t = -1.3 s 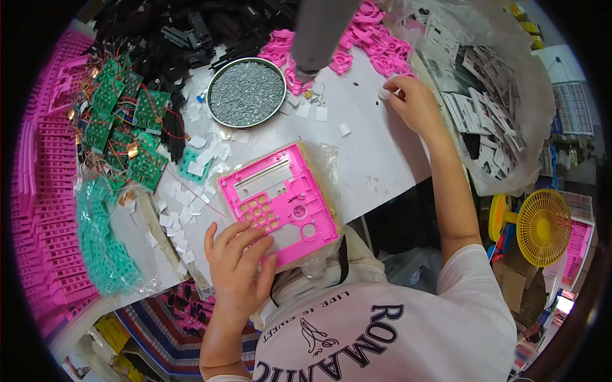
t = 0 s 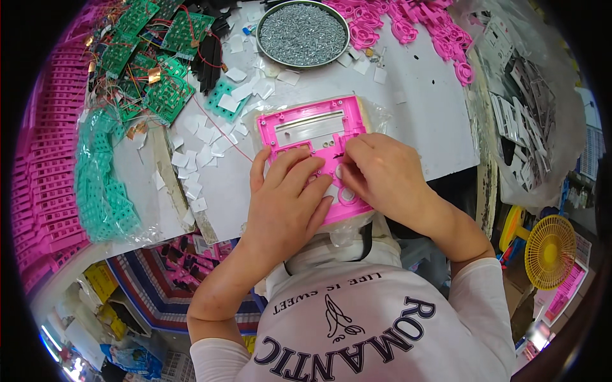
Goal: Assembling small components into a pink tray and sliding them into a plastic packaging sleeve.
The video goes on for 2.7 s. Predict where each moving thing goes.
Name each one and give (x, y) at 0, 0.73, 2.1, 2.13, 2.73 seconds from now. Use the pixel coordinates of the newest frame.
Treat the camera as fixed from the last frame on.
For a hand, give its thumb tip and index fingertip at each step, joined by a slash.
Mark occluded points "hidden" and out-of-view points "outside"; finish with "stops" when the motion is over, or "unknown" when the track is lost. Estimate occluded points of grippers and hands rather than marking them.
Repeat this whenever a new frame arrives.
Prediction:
gray electric screwdriver: hidden hidden (517, 200) (518, 202) (472, 166)
left hand: (323, 201)/(328, 180) (303, 37)/(294, 33) (352, 197)/(352, 192) (352, 196)/(353, 191) (339, 192)/(336, 173)
right hand: (345, 165)/(354, 159) (393, 96)/(408, 85) (475, 258)/(465, 157) (473, 263)/(463, 166) (380, 188)/(382, 139)

